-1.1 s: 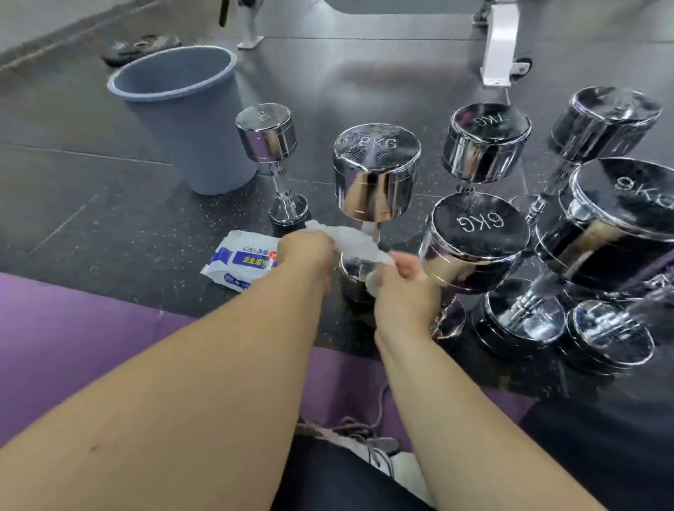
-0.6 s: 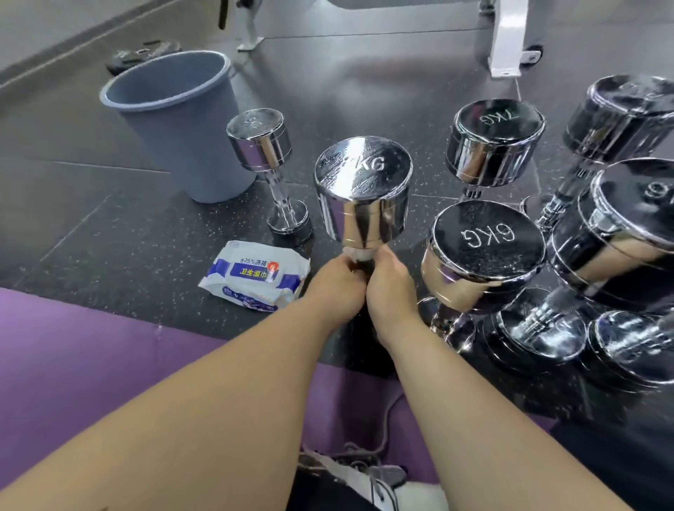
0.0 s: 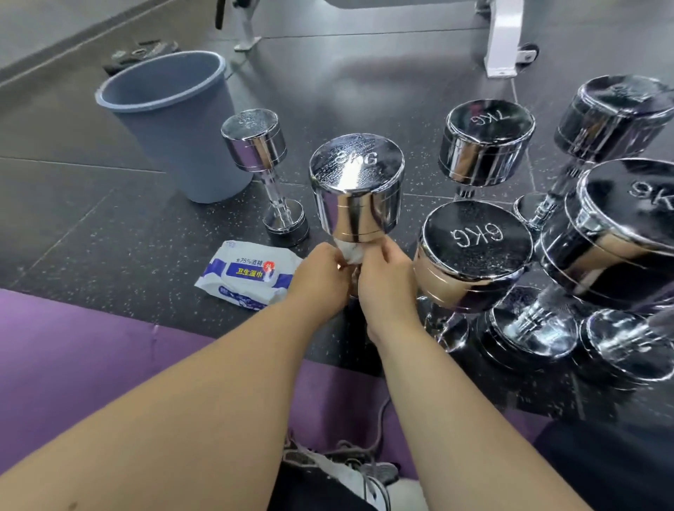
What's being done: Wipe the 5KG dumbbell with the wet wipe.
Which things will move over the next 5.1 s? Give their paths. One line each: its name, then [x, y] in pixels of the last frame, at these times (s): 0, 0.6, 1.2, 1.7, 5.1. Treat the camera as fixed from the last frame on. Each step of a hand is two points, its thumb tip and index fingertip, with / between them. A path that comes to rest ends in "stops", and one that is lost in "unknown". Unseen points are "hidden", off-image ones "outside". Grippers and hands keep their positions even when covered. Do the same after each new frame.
white wet wipe: [352, 252] [358, 255] [367, 280] [375, 282] hidden
left hand: [352, 266]/[355, 275] [340, 248]/[346, 258] [339, 268]/[342, 271] [361, 271]/[355, 274] [336, 268]/[354, 252]
right hand: [365, 227]/[352, 232] [379, 255]/[363, 244] [390, 295]/[377, 277] [391, 272]/[381, 260] [374, 253]/[364, 249]

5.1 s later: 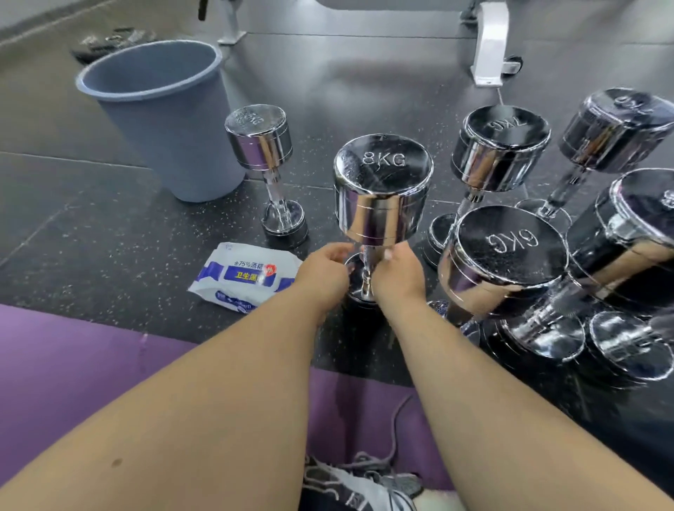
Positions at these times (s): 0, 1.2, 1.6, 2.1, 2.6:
white wet wipe: hidden [344, 268] [333, 250] [123, 103] [92, 9]
left hand: [344, 271]/[365, 256] [336, 291]/[331, 306] [315, 275]/[321, 263] [104, 84]/[105, 92] [87, 27]/[80, 9]
right hand: [385, 256]/[375, 252] [355, 259]/[365, 261] [325, 280]/[334, 244] [135, 122]/[126, 126] [144, 34]/[120, 17]

